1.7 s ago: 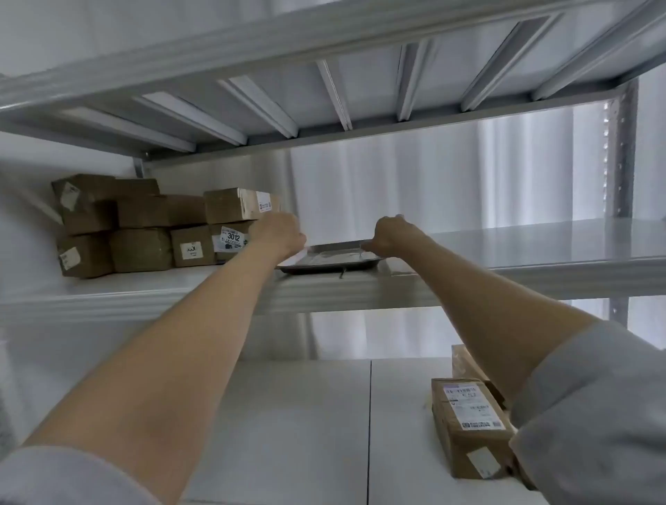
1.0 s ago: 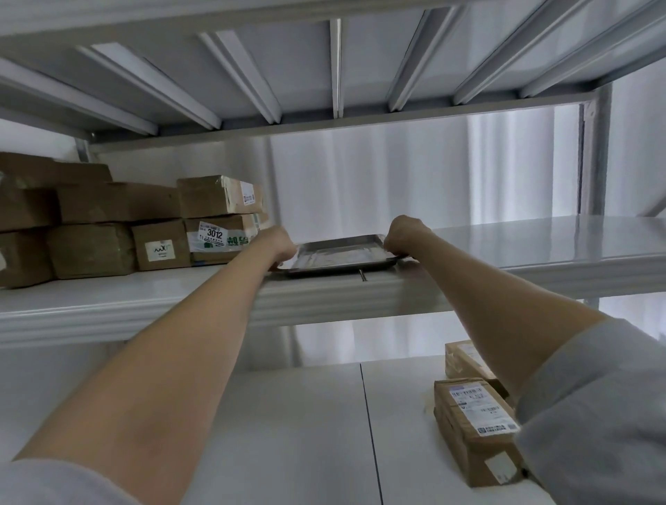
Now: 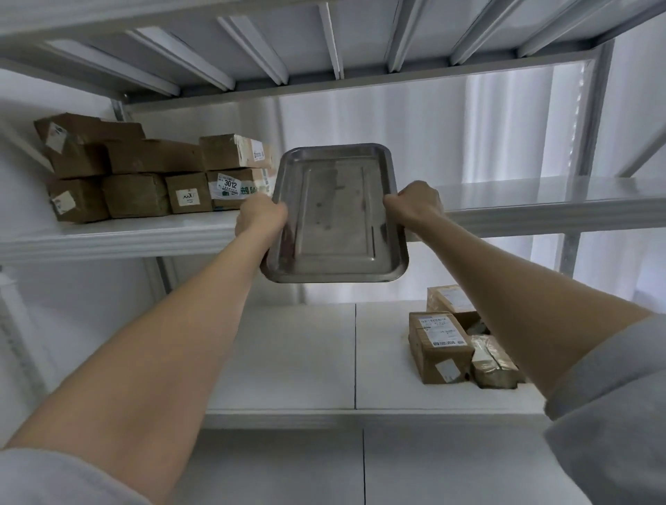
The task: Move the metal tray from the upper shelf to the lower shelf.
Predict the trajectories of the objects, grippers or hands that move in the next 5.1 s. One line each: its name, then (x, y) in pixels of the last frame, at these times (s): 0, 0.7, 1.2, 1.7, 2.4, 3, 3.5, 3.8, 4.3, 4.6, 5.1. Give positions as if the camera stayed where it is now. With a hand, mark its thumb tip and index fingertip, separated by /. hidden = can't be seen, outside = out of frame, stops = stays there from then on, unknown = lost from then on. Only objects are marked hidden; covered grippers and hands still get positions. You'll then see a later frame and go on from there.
rectangular metal tray: (335, 211) (363, 340) (363, 382) (336, 349) (325, 343) (331, 353) (334, 354) (335, 355) (344, 351) (346, 350) (349, 351)
left hand: (280, 202)/(277, 211) (291, 340)/(301, 342) (303, 384)/(307, 381) (298, 339)/(301, 340) (307, 306)/(319, 301) (299, 316)/(299, 305) (298, 340)/(292, 340) (307, 341)/(299, 341) (310, 343)/(305, 344) (314, 343)/(307, 342) (316, 344)/(308, 342)
right hand: (393, 202)/(401, 209) (421, 337)/(428, 337) (421, 382)/(419, 381) (375, 344)/(379, 351) (362, 307)/(374, 312) (379, 339)/(376, 341) (385, 343)/(384, 345) (386, 343)/(385, 344) (386, 342)/(385, 343) (380, 346)/(380, 344) (381, 349)/(382, 349)

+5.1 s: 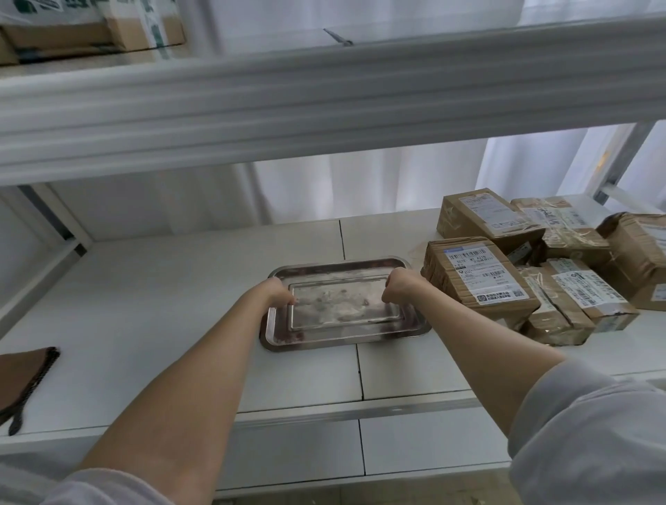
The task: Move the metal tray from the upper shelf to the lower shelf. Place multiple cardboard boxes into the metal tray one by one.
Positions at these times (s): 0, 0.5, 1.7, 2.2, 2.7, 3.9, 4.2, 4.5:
worn cardboard box with blue-marked label: (480, 282) (480, 282) (484, 283) (478, 246) (457, 231) (430, 219) (433, 223) (440, 225)
left hand: (293, 302)/(281, 296) (298, 289)/(292, 291) (481, 272)/(464, 273) (468, 238)/(451, 230) (442, 220)/(438, 203) (428, 198)/(407, 216) (425, 222)/(413, 221) (422, 242)/(417, 225)
right hand: (388, 298)/(389, 297) (401, 258)/(402, 246) (487, 255)/(504, 263) (492, 235)/(501, 234) (475, 203)/(469, 222) (454, 248)/(451, 214) (459, 219)/(452, 226) (474, 204)/(455, 223)

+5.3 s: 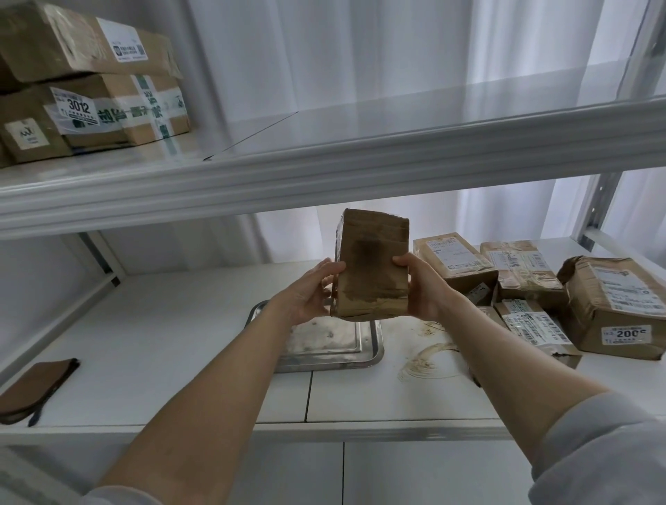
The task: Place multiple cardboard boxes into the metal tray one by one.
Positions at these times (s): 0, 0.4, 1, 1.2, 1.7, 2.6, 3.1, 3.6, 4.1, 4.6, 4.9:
worn cardboard box with blue-marked label: (370, 264) (340, 269) (328, 275) (318, 276) (289, 281) (265, 320) stops
cardboard box with large white label: (457, 267) (457, 267) (457, 267) (457, 267) (457, 267) (457, 267) (457, 267) (457, 267) (450, 270) (451, 270) (438, 275)
left hand: (350, 264)/(347, 268) (327, 270)/(319, 269) (293, 261)/(303, 260) (298, 266)/(285, 270) (272, 273)/(264, 276) (240, 311)/(243, 298) (265, 287)/(255, 273) (362, 250)/(360, 281) (431, 272)/(435, 287) (462, 265)/(434, 270) (444, 257)/(426, 269)
right hand: (387, 259)/(382, 270) (359, 252)/(368, 264) (331, 256)/(329, 277) (326, 254)/(314, 277) (310, 264)/(323, 280) (274, 308)/(278, 317) (299, 301)/(306, 296) (380, 273)/(376, 275) (468, 281)/(477, 269) (461, 264)/(479, 265) (452, 252)/(464, 269)

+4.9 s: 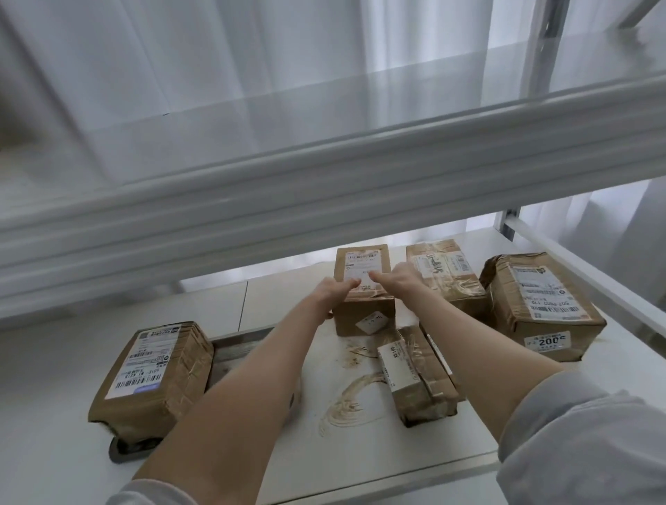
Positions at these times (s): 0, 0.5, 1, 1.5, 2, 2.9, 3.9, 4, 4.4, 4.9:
cardboard box with large white label: (363, 288) (344, 285) (301, 302) (282, 317) (279, 313) (259, 311) (256, 305) (259, 306) (260, 311) (261, 303)
left hand: (360, 276)/(346, 288) (326, 282)/(321, 292) (284, 300)/(274, 317) (261, 341)/(247, 339) (239, 341)/(236, 323) (220, 344)/(202, 310) (207, 323)/(204, 306) (211, 327)/(201, 302) (198, 311)/(206, 317) (214, 324)/(203, 318)
right hand: (370, 268)/(384, 286) (342, 282)/(358, 283) (300, 313)/(318, 303) (293, 342)/(307, 317) (265, 309)/(296, 317) (280, 317)/(284, 316) (281, 313)/(278, 318) (280, 314)/(284, 322) (294, 341)/(281, 329) (295, 348)/(276, 338)

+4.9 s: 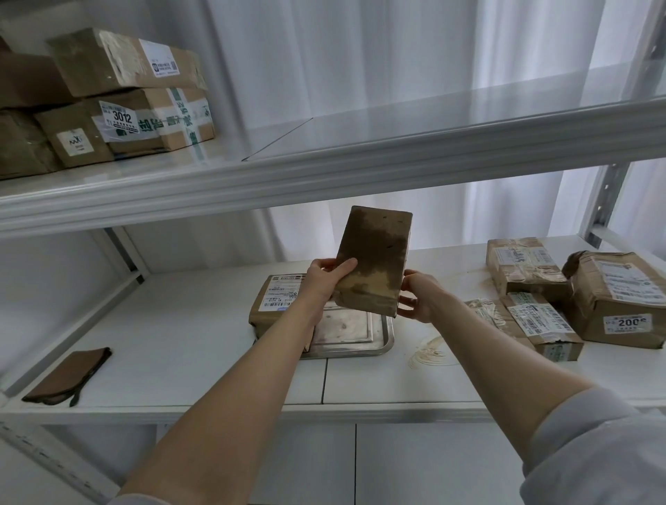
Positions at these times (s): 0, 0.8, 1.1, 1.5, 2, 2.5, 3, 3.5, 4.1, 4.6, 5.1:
cardboard box with large white label: (373, 260) (365, 256) (358, 255) (355, 257) (353, 259) (367, 258) (352, 271) (340, 298) (332, 306) stops
left hand: (355, 258)/(338, 259) (344, 254)/(337, 253) (325, 245)/(336, 262) (342, 259)/(344, 268) (354, 259)/(331, 256) (347, 255)/(330, 273) (336, 263)/(324, 260) (318, 296)/(315, 289) (277, 309)/(284, 303) (259, 299)/(245, 310) (261, 305)/(253, 328)
right hand: (402, 291)/(391, 281) (383, 257)/(386, 268) (382, 252)/(374, 266) (387, 261)/(381, 269) (379, 240)/(398, 244) (378, 245)/(367, 263) (386, 255)/(376, 276) (346, 290)/(353, 300) (347, 292)/(351, 295) (347, 293)/(347, 298) (342, 296)/(351, 296)

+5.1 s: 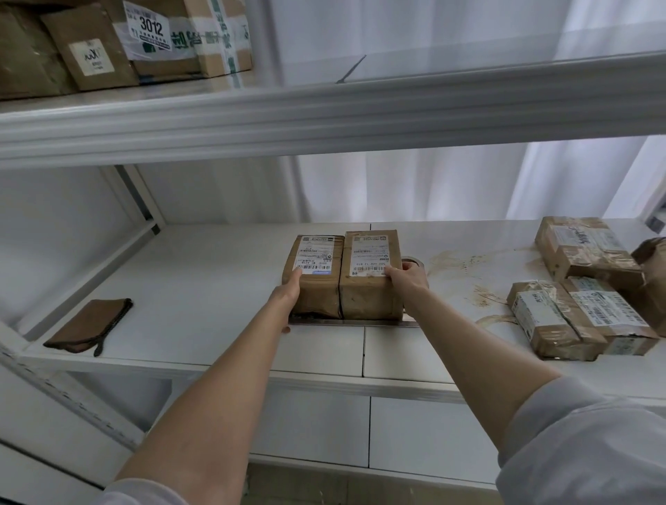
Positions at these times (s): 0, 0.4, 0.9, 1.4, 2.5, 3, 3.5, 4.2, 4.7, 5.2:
small taped cardboard box with handwritten label: (587, 252) (587, 252) (587, 252) (587, 252) (552, 234) (484, 223) (459, 226) (468, 213) (460, 229) (457, 226)
left hand: (299, 268)/(286, 291) (294, 259)/(280, 280) (370, 227)/(380, 259) (507, 277)/(496, 269) (566, 230)/(547, 232) (498, 208)/(455, 218) (471, 238)/(441, 233) (445, 240)/(439, 193) (420, 231)/(431, 187) (458, 214)/(447, 228)
right hand: (386, 266)/(392, 265) (387, 258)/(395, 266) (430, 253)/(431, 254) (509, 258)/(523, 254) (577, 238)/(588, 229) (513, 248)/(521, 230) (492, 251)/(488, 239) (523, 209)/(487, 243) (507, 212)/(487, 235) (497, 235)/(487, 237)

